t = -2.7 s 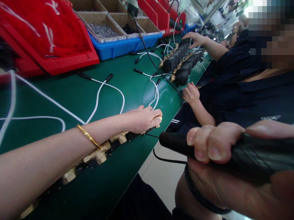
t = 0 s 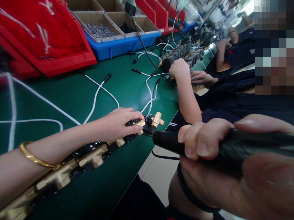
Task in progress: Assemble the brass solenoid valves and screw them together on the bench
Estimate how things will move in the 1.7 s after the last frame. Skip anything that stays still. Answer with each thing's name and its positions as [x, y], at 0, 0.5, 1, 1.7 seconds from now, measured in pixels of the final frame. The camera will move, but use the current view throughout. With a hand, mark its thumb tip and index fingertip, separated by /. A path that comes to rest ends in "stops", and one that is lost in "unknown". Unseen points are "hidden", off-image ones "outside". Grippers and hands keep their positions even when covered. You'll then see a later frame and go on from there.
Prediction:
black electric screwdriver: hidden [227, 150] [218, 135] [227, 137]

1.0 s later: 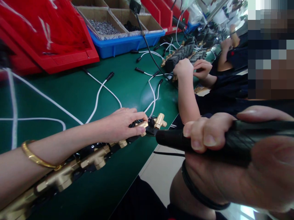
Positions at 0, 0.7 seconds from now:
black electric screwdriver: [232, 143] [241, 146]

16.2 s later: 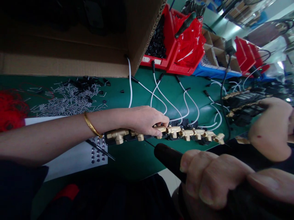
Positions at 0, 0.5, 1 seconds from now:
left hand: [162, 137]/[163, 131] [162, 138]/[166, 132] [145, 134]/[151, 128]

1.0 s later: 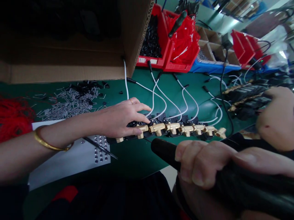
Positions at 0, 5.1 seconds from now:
left hand: [143, 131]/[150, 125] [120, 135]/[117, 137]

